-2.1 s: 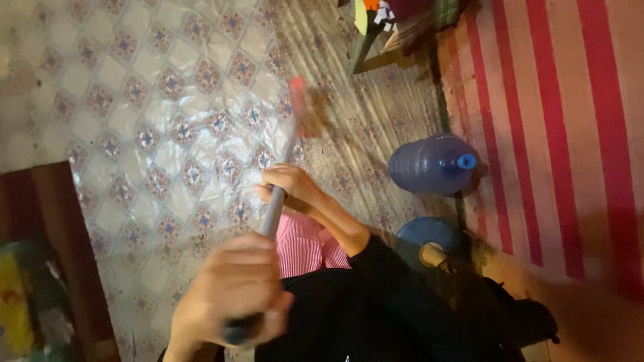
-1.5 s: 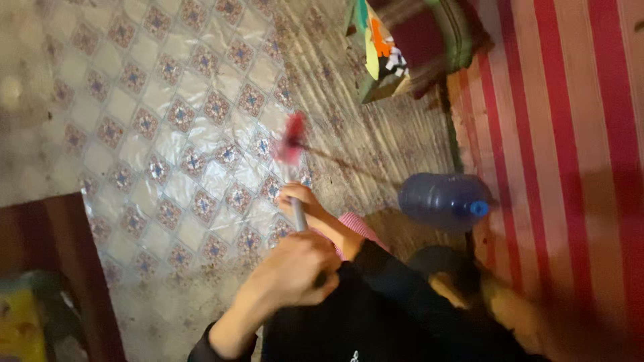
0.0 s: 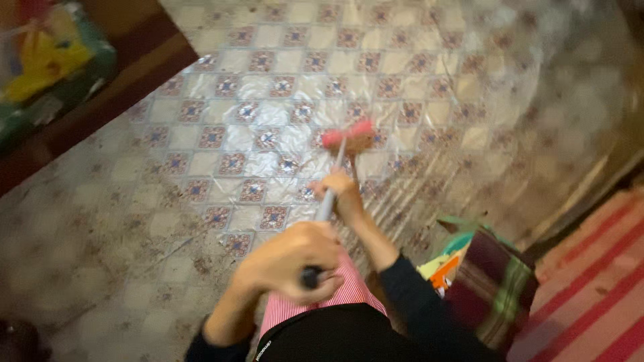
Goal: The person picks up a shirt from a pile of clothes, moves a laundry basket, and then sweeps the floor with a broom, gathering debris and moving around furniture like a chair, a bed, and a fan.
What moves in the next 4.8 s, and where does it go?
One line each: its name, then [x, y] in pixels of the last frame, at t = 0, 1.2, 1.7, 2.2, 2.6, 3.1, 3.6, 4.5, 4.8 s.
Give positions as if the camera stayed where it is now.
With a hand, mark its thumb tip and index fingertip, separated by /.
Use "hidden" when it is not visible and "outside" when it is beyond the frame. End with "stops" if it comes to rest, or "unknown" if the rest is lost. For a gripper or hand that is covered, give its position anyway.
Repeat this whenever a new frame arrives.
pink broom with grey handle: [336, 171] [102, 322] [82, 244] [44, 201] [19, 166] outside outside outside outside
left hand: [326, 281]/[305, 275] outside outside outside outside outside outside outside outside
right hand: [321, 191]/[327, 197] [139, 332]/[150, 325] [120, 256]/[125, 249] [101, 223]/[108, 215] [77, 191]/[73, 185] outside outside outside outside

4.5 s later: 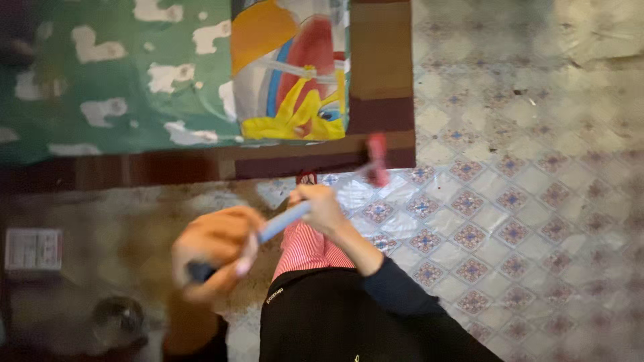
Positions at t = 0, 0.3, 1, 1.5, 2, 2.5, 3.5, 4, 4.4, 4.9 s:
pink broom with grey handle: [305, 208] [371, 173] [435, 62] outside outside outside outside outside outside outside
left hand: [242, 274]/[222, 276] [355, 190]/[348, 192] [441, 37]/[429, 42] outside outside outside outside outside outside outside
right hand: [296, 209]/[301, 205] [358, 176]/[364, 176] [401, 81]/[410, 86] outside outside outside outside outside outside outside

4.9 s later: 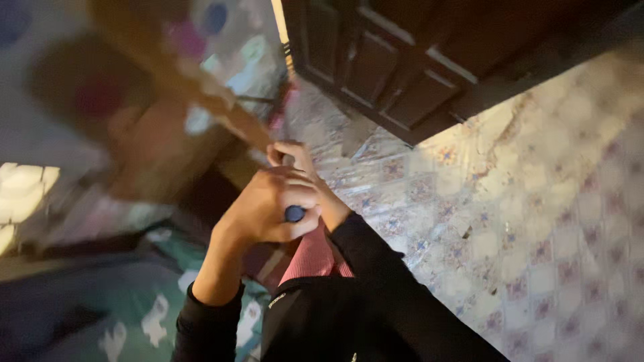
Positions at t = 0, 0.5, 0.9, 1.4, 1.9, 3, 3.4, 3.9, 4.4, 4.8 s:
pink broom with grey handle: [287, 156] [393, 182] [467, 251] outside outside outside outside outside outside outside
left hand: [310, 224]/[301, 216] [374, 184]/[376, 190] [516, 297]/[499, 279] outside outside outside outside outside outside outside
right hand: [274, 153]/[281, 160] [382, 188]/[387, 184] [410, 235]/[417, 235] [518, 317]/[520, 327] outside outside outside outside outside outside

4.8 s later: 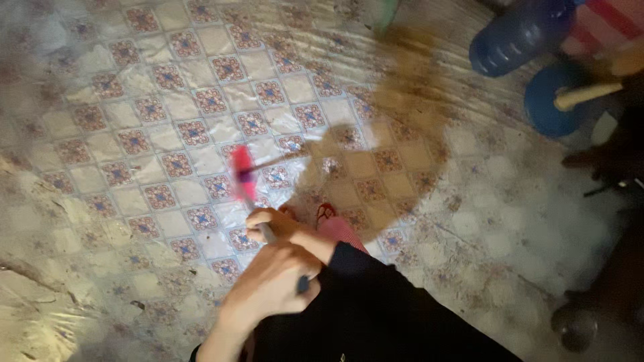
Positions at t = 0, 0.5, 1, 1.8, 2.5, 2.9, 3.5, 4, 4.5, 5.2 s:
pink broom with grey handle: [262, 223] [322, 116] [211, 77] outside outside outside outside outside outside outside
left hand: [308, 286]/[297, 285] [291, 150]/[285, 156] [272, 95]/[255, 90] outside outside outside outside outside outside outside
right hand: [246, 235]/[258, 234] [315, 137]/[316, 133] [213, 122]/[230, 117] [237, 36]/[249, 29] outside [72, 13]/[85, 1] outside outside outside outside

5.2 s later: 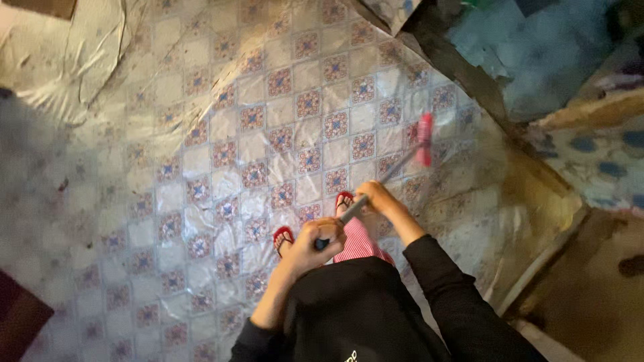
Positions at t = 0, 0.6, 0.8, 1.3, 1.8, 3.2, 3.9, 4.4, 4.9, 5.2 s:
pink broom with grey handle: [368, 195] [292, 122] [342, 99] [208, 33] outside outside outside outside outside outside
left hand: [343, 243]/[331, 244] [273, 185]/[248, 187] [309, 118]/[301, 117] [273, 59]/[258, 50] outside outside outside outside outside outside
right hand: [348, 200]/[354, 200] [275, 142]/[288, 143] [339, 120]/[342, 117] [210, 83]/[223, 80] [289, 22]/[285, 22] outside outside outside outside outside

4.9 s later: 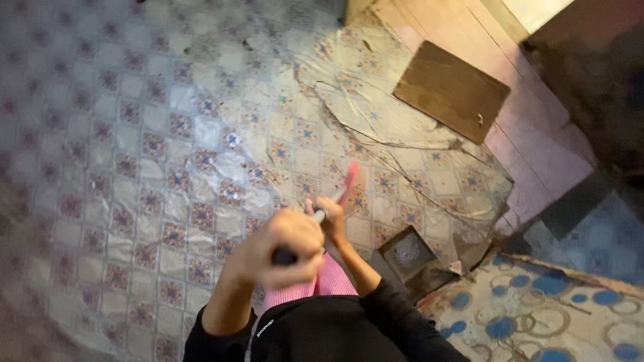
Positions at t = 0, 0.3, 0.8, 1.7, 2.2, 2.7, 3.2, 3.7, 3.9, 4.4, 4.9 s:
pink broom with grey handle: [322, 213] [265, 253] [112, 334] outside [104, 184] outside outside outside outside outside outside
left hand: [317, 263]/[289, 265] [226, 320]/[198, 325] outside outside [2, 220]/[8, 226] outside outside outside outside outside outside
right hand: [307, 204]/[318, 215] [263, 252]/[270, 249] [158, 333]/[163, 324] outside/[12, 283] [148, 196]/[153, 193] outside [21, 151]/[29, 150] outside outside [2, 45]/[9, 41] outside

